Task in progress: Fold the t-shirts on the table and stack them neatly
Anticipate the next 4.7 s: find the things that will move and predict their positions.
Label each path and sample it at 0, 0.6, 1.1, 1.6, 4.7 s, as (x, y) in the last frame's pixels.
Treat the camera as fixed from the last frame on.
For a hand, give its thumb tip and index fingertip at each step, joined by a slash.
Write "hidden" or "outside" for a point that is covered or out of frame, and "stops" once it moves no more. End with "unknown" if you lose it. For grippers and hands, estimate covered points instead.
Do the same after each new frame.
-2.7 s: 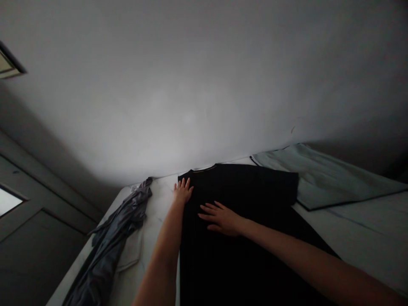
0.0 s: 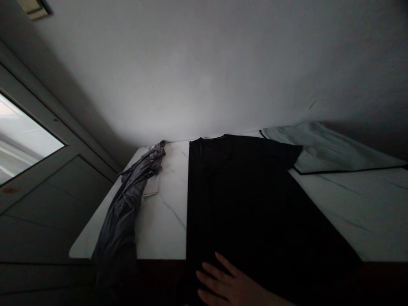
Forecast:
black t-shirt: (252, 212) (252, 212) (252, 212) (252, 212) (220, 168)
right hand: outside/(196, 296) (202, 188)/(199, 175) (220, 154)/(223, 150) (234, 163)/(235, 153) (251, 158)/(252, 156)

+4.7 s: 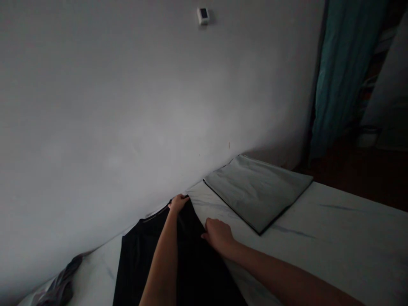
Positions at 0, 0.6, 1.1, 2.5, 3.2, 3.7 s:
black t-shirt: (178, 268) (181, 267) (179, 265) (188, 268) (190, 293) (190, 293)
right hand: (205, 237)/(207, 230) (202, 228)/(202, 223) (185, 210)/(184, 203) (186, 206)/(183, 199) (191, 281)/(188, 248) outside

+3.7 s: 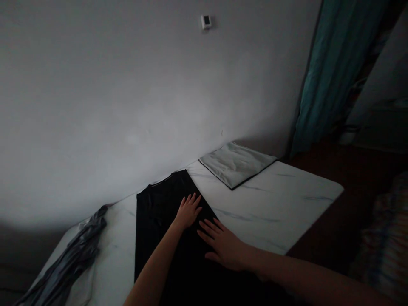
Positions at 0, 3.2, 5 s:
black t-shirt: (185, 242) (185, 233) (190, 219)
right hand: (204, 256)/(197, 232) (190, 197)/(191, 198) (179, 174)/(182, 172)

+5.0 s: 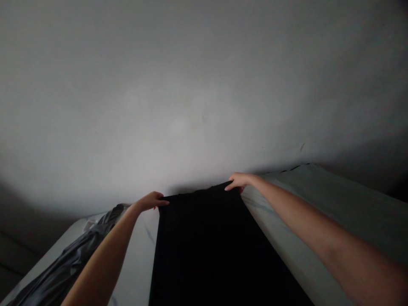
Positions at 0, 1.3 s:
left hand: (171, 205)/(161, 205) (178, 196)/(173, 198)

